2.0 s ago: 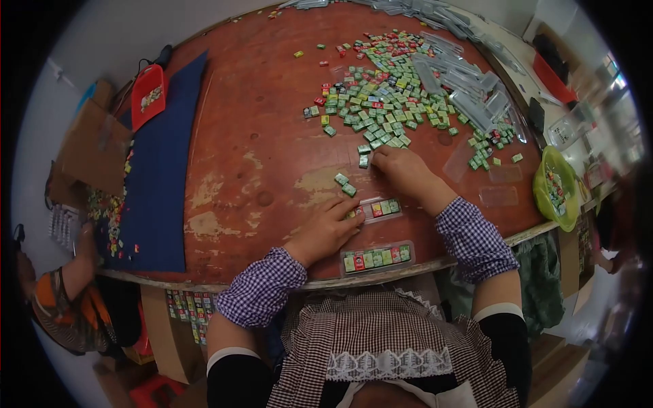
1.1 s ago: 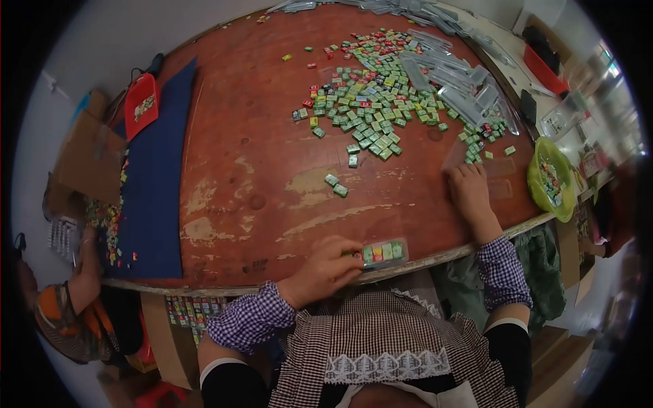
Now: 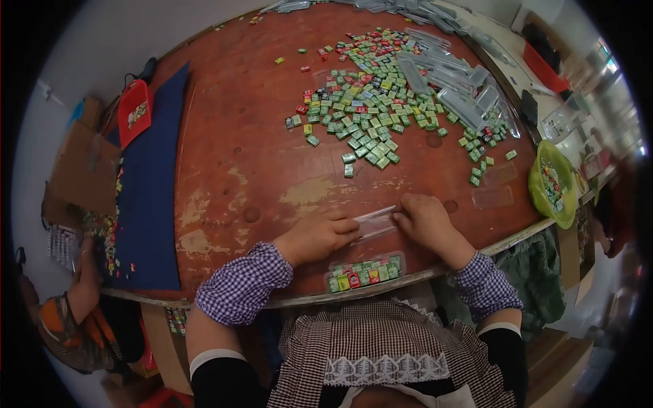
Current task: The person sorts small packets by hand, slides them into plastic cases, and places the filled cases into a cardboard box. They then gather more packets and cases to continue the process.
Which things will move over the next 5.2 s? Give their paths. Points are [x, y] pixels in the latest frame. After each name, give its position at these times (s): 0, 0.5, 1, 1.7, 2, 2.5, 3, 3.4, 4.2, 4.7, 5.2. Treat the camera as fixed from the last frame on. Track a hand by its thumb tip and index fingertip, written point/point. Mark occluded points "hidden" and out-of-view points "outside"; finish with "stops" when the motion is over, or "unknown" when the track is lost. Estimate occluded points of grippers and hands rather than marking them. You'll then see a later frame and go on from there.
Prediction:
clear plastic case of packets: [365, 279] [365, 279] [365, 279] [365, 279] [365, 279] [365, 279] [365, 279] [365, 279] [370, 275] [363, 264] [359, 250]
clear plastic case of packets: [365, 274] [365, 274] [365, 274] [365, 274] [365, 274] [365, 274] [365, 274] [365, 274] [370, 271] [363, 259] [360, 246]
clear plastic case: [371, 224] [370, 221] [370, 221] [370, 221] [370, 221] [370, 221] [370, 217] [376, 216] [369, 255] [360, 261] [358, 247]
left hand: [343, 239]/[359, 230] [344, 184]/[346, 159] [356, 191]/[362, 178] [297, 141]/[299, 127] [300, 115]/[302, 111] [305, 118]/[308, 112] [353, 234]/[370, 219] [354, 239]/[365, 222] [357, 269]/[369, 238] [351, 280]/[355, 244] [327, 246]/[329, 221]
right hand: [396, 218]/[400, 211] [397, 176]/[392, 155] [377, 177]/[373, 167] [363, 151]/[359, 143] [306, 93]/[303, 91] [342, 97]/[340, 92] [382, 220]/[384, 212] [416, 182]/[419, 173] [385, 266]/[371, 234] [387, 270]/[363, 239] [391, 255]/[369, 230]

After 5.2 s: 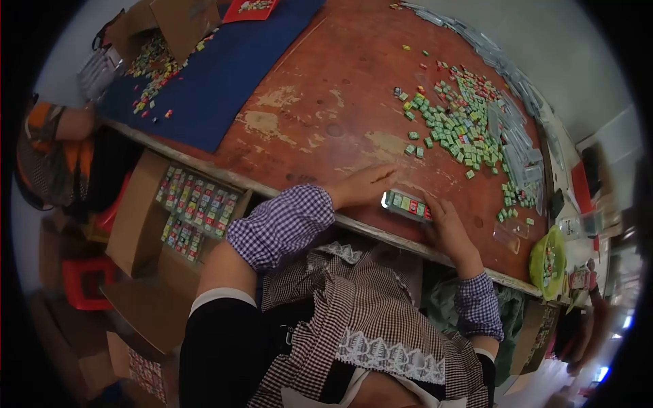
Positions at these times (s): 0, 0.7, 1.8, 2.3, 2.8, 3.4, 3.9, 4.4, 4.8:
clear plastic case of packets: [406, 209] [409, 210] [183, 238] [202, 246] hidden hidden hidden hidden hidden
clear plastic case of packets: [407, 207] [409, 208] [179, 238] [199, 244] hidden hidden hidden hidden hidden
clear plastic case: [409, 205] [411, 206] [174, 238] [194, 242] hidden hidden hidden hidden hidden
left hand: [395, 185]/[400, 171] [388, 200]/[393, 193] [174, 261]/[163, 247] [209, 261]/[201, 251] [191, 243]/[178, 231] [391, 102]/[381, 73] [389, 101]/[382, 75] [390, 102]/[385, 77] [394, 43]/[395, 31]
right hand: [429, 226]/[427, 195] [421, 228]/[426, 194] [362, 211]/[355, 186] [369, 209]/[365, 197] [360, 212]/[358, 197] [475, 163]/[477, 157] [459, 118]/[463, 112] [493, 100]/[493, 101] [499, 78]/[500, 78]

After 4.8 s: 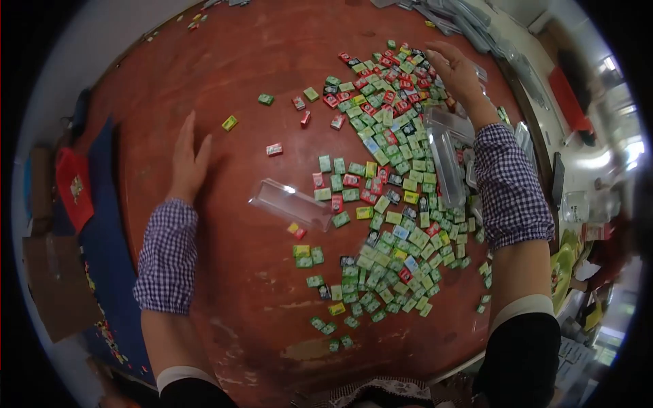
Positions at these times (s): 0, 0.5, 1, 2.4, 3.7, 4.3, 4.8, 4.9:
left hand: [209, 137]/[194, 111] [357, 80]/[362, 53] [346, 230]/[352, 172] [358, 123]/[349, 86] [341, 111]/[337, 89] [289, 362]/[283, 345] [367, 407]/[378, 401] [385, 406]/[394, 398]
right hand: [427, 52]/[427, 43] [393, 63]/[387, 42] [451, 143]/[440, 101] [482, 92]/[483, 79] [461, 145]/[449, 142] [414, 390]/[415, 385] [459, 363]/[466, 359] [469, 341]/[475, 337]

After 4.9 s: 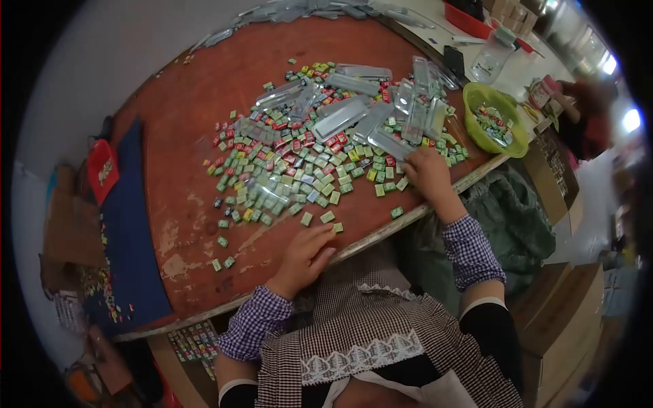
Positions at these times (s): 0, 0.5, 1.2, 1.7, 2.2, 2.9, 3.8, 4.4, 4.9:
clear plastic case: [391, 146] [319, 206] [321, 210] [321, 213] [319, 210] [302, 190] [332, 195] [317, 199] [311, 195]
clear plastic case: [421, 74] [421, 74] [406, 52] [369, 45] stops
left hand: [331, 251]/[334, 231] [311, 202]/[316, 189] [318, 206]/[325, 193] [319, 209]/[328, 197] [319, 209]/[327, 198] [313, 204]/[308, 187] [345, 212]/[341, 194] [323, 210]/[323, 197] [317, 206]/[315, 187]
right hand: [405, 167]/[408, 161] [420, 133]/[433, 119] [420, 66]/[434, 58] [415, 79]/[415, 64] [365, 102]/[359, 86] [320, 220]/[323, 210] [349, 231]/[352, 220] [416, 120]/[418, 110] [378, 119]/[387, 105]

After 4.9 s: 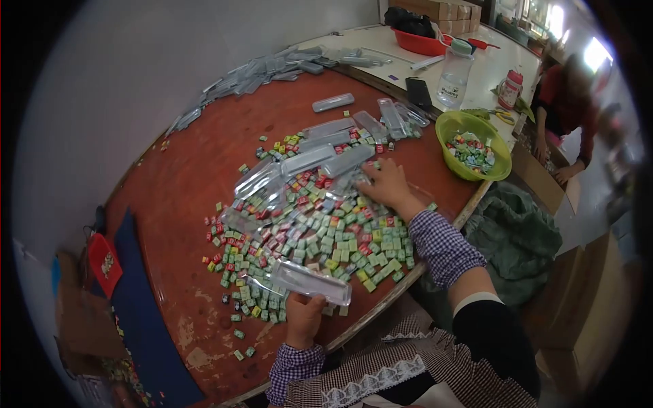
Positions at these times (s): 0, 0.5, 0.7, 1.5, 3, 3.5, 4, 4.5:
clear plastic case: [311, 284] [309, 287] [310, 289] [309, 294] [275, 305] [283, 308] [263, 289] [262, 290]
clear plastic case: [334, 102] [334, 102] [334, 102] [334, 102] [278, 120] hidden hidden hidden
clear plastic case: hidden hidden hidden [289, 109] [289, 109] [241, 136] [355, 97] [355, 97]
left hand: [319, 296]/[313, 275] [315, 297]/[309, 284] [319, 295]/[313, 281] [313, 300]/[313, 291] [283, 311]/[280, 297] [291, 319]/[290, 304] [263, 294]/[264, 282] [261, 297]/[265, 283]
right hand: [358, 186]/[364, 167] [396, 122]/[404, 114] [344, 154]/[347, 139] [345, 151]/[354, 149] [287, 122]/[278, 115] [245, 138]/[244, 132] [235, 199]/[220, 189] [236, 177]/[228, 168]

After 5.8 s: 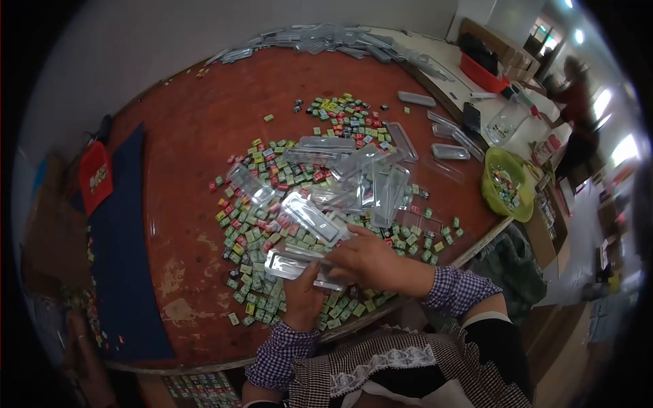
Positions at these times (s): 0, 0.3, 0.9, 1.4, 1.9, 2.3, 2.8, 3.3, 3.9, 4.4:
clear plastic case: [304, 270] [312, 274] [318, 268] stops
clear plastic case: [386, 199] [386, 199] [386, 199] [386, 199] [386, 199] [386, 199] [386, 199] [440, 159] [466, 148] [466, 148]
left hand: [312, 262]/[310, 250] [321, 270]/[313, 252] [324, 261]/[323, 251] stops
right hand: [337, 273]/[330, 258] [344, 283]/[337, 271] [422, 175]/[433, 153] [455, 137]/[468, 134] [367, 190]/[379, 177] [471, 144]/[473, 138] [442, 183]/[442, 178] [430, 161]/[441, 154] [410, 178]/[410, 172] [367, 179]/[360, 169]

